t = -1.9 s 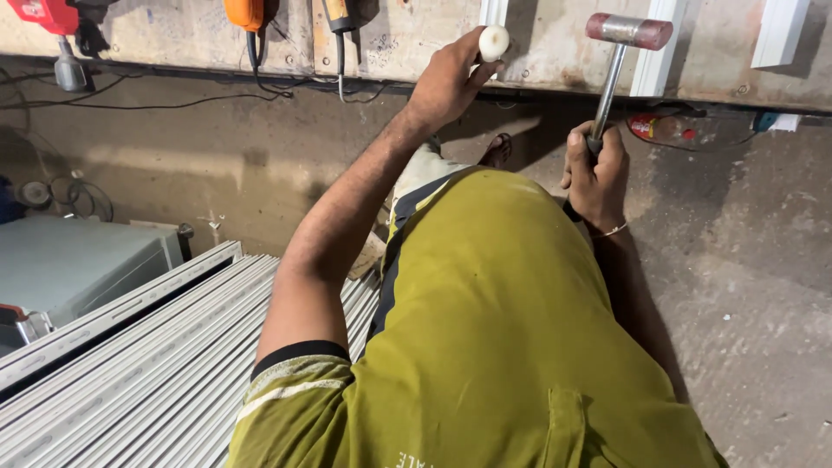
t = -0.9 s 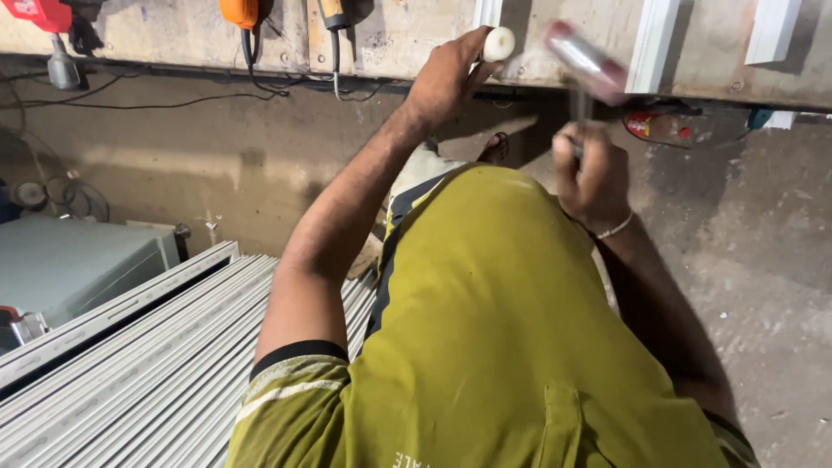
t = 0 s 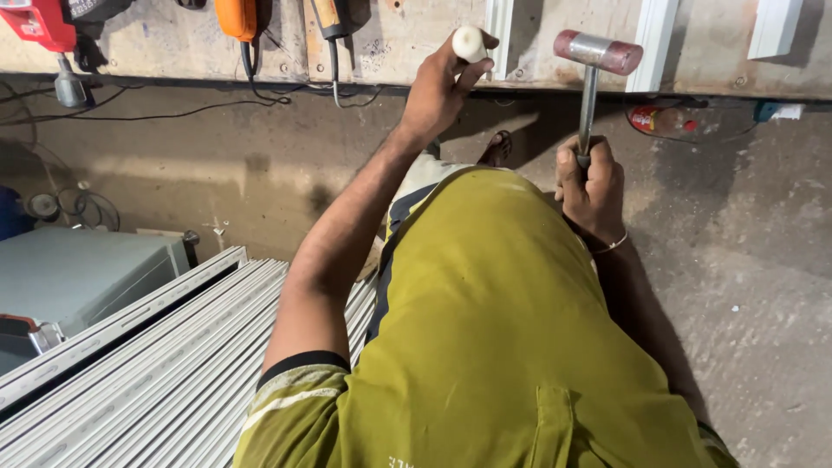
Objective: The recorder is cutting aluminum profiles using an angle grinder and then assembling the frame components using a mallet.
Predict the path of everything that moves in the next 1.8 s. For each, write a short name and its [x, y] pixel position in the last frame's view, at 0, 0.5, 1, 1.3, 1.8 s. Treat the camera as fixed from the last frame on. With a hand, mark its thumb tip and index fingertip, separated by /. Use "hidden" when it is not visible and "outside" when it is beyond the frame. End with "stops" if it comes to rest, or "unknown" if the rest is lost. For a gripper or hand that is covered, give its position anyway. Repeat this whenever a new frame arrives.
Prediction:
white-handled chisel: [471, 48] [472, 46] [482, 48] [496, 54] [499, 58]
red-faced mallet with metal shaft: [589, 99] [592, 103] [582, 101] [547, 101] [563, 103]
left hand: [488, 65]/[488, 44] [492, 63]/[492, 42] [497, 66]/[493, 43] [506, 71]/[496, 42] [505, 72]/[499, 43]

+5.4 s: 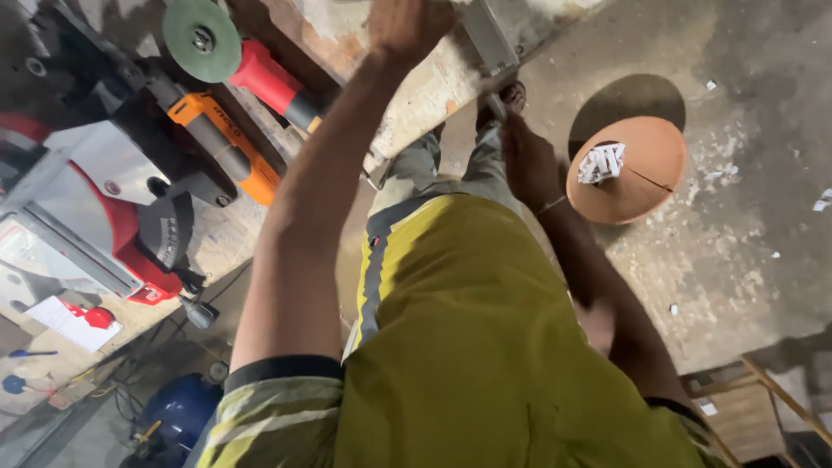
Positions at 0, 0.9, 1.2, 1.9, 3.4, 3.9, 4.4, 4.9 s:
white-handled chisel: hidden [282, 10] [282, 10] [282, 10] [282, 10] [282, 10] [282, 10] outside
red-faced mallet with metal shaft: [497, 107] [405, 67] [405, 67] [405, 67] [405, 67] [405, 67] [405, 67] [402, 42]
long white aluminum profile: hidden [440, 3] outside [434, 7] [542, 86] outside outside outside
right hand: [500, 127]/[502, 105] [478, 79]/[490, 72] [481, 77]/[488, 69] [505, 113]/[507, 112] [668, 276]/[667, 216] [543, 59]/outside outside [412, 69]/[414, 28]

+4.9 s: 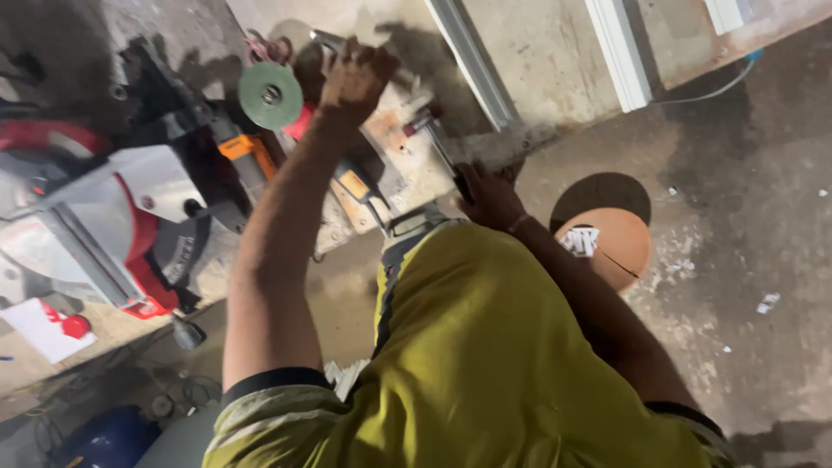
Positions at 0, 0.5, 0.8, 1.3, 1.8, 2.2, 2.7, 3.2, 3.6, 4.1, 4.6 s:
white-handled chisel: [370, 65] [453, 108] [428, 120] [409, 122] [422, 134] [423, 137] [423, 143] [423, 143] [432, 144] [421, 158] [423, 151]
red-faced mallet with metal shaft: [446, 157] [536, 222] [548, 211] [536, 212] [534, 207] [531, 202] [530, 201] [527, 201] [524, 197] [524, 190] [524, 161]
left hand: [387, 77]/[397, 64] [465, 108]/[453, 84] [438, 122]/[427, 98] [429, 116]/[415, 100] [441, 130]/[438, 117] [440, 131]/[441, 120] [440, 139]/[442, 127] [442, 138]/[443, 126] [447, 143]/[450, 132] [442, 152]/[442, 138] [445, 147]/[441, 131]
right hand: [458, 190]/[466, 159] [544, 258]/[550, 237] [552, 255]/[561, 236] [542, 255]/[551, 234] [539, 254]/[548, 232] [539, 246]/[545, 227] [539, 246]/[544, 225] [537, 245]/[542, 224] [534, 244]/[539, 222] [530, 240]/[538, 216] [524, 226]/[537, 197]

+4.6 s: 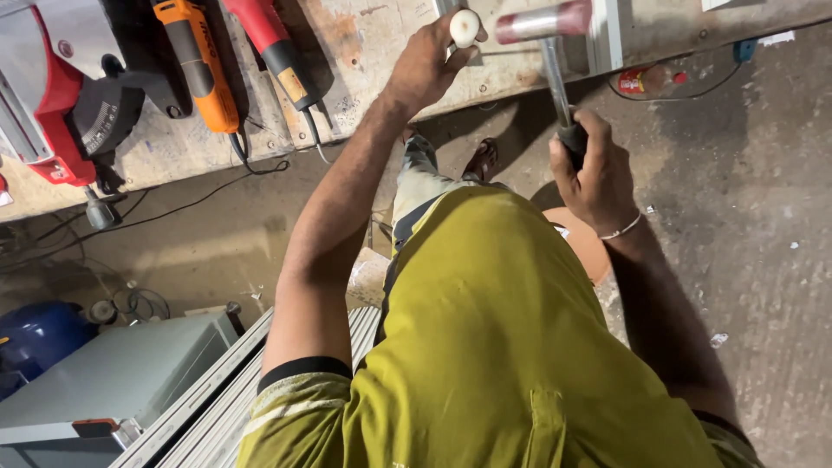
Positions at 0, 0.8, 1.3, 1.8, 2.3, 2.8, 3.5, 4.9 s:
white-handled chisel: [464, 30] [456, 26] [425, 63] [438, 69] [440, 72] [446, 70] [440, 72] [444, 59]
red-faced mallet with metal shaft: [558, 85] [519, 71] [581, 116] [583, 109] [579, 112] [527, 113] [497, 105] [558, 108]
left hand: [475, 53]/[475, 31] [467, 47]/[468, 21] [444, 78]/[445, 60] [457, 84]/[459, 61] [459, 90]/[461, 69] [463, 85]/[456, 63] [459, 85]/[453, 55] [459, 79]/[456, 55]
right hand: [555, 144]/[578, 111] [549, 134]/[546, 84] [568, 174]/[589, 129] [568, 169]/[592, 123] [564, 171]/[588, 129] [545, 159]/[557, 118] [526, 158]/[527, 119] [556, 170]/[572, 130]

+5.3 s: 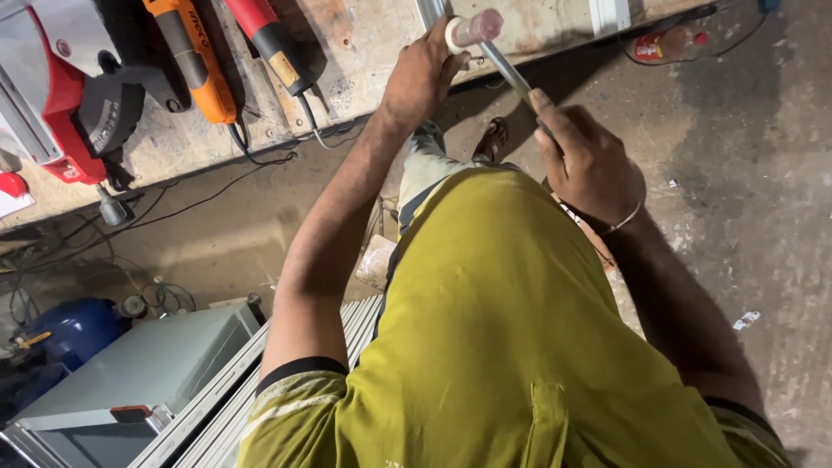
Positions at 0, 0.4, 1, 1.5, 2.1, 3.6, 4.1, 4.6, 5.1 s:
white-handled chisel: [455, 38] [439, 39] [444, 36] [456, 34] [379, 54] outside stops
red-faced mallet with metal shaft: [512, 75] [527, 72] [545, 69] [525, 62] [563, 83] outside stops
long white aluminum profile: [432, 10] [432, 10] [432, 10] [432, 10] [432, 10] outside outside outside outside
left hand: [465, 57]/[454, 25] [458, 57]/[451, 31] [462, 55]/[457, 33] [466, 55]/[451, 15] [394, 56]/[382, 35] [546, 5]/outside [511, 56]/[495, 7] [505, 36]/[502, 30] [486, 48]/[476, 44]
right hand: [540, 132]/[541, 90] [541, 139]/[547, 93] [550, 136]/[564, 90] [541, 126]/[544, 79] [561, 142]/[574, 103] [583, 34]/[559, 51] [519, 8]/[495, 31] outside outside

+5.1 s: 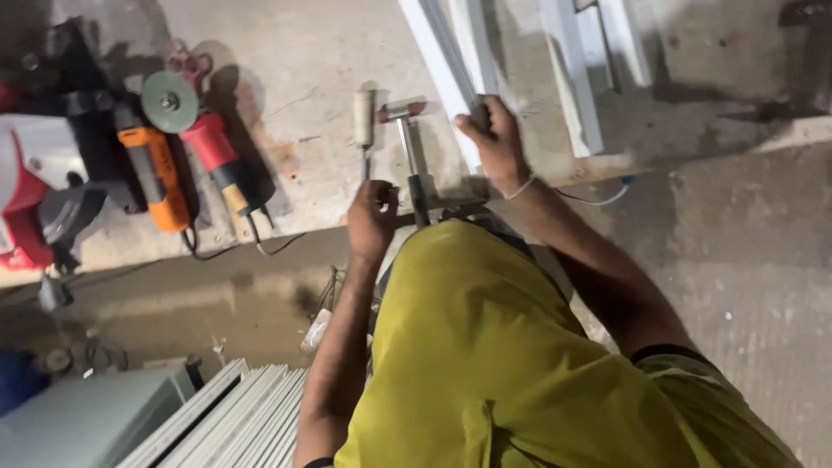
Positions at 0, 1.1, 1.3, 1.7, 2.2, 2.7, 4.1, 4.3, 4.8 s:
white-handled chisel: [364, 134] [320, 171] [312, 188] [270, 210] [296, 189] [328, 179] [336, 184] [322, 192] [329, 192]
red-faced mallet with metal shaft: [411, 162] [411, 162] [411, 162] [411, 162] [333, 207] [354, 199] [358, 199] [358, 201] [354, 219]
long white aluminum profile: [439, 62] [699, 108] [699, 108] [699, 108] [699, 108] hidden hidden hidden hidden
long white aluminum profile: [476, 52] [465, 116] [484, 108] [364, 118] [321, 157] stops
left hand: [397, 191]/[389, 188] [332, 174]/[330, 171] [319, 185]/[325, 189] [293, 200]/[301, 200] [336, 184]/[322, 169] [362, 180]/[347, 165] [365, 186]/[352, 167] [359, 190]/[346, 174] [360, 191]/[346, 172]
right hand: [461, 119]/[469, 112] [483, 213]/[475, 165] [492, 170]/[507, 125] [406, 151]/[408, 115] [418, 163]/[428, 134] [429, 179]/[442, 151] [433, 171]/[442, 148] [432, 177]/[442, 150] [443, 175]/[447, 153]

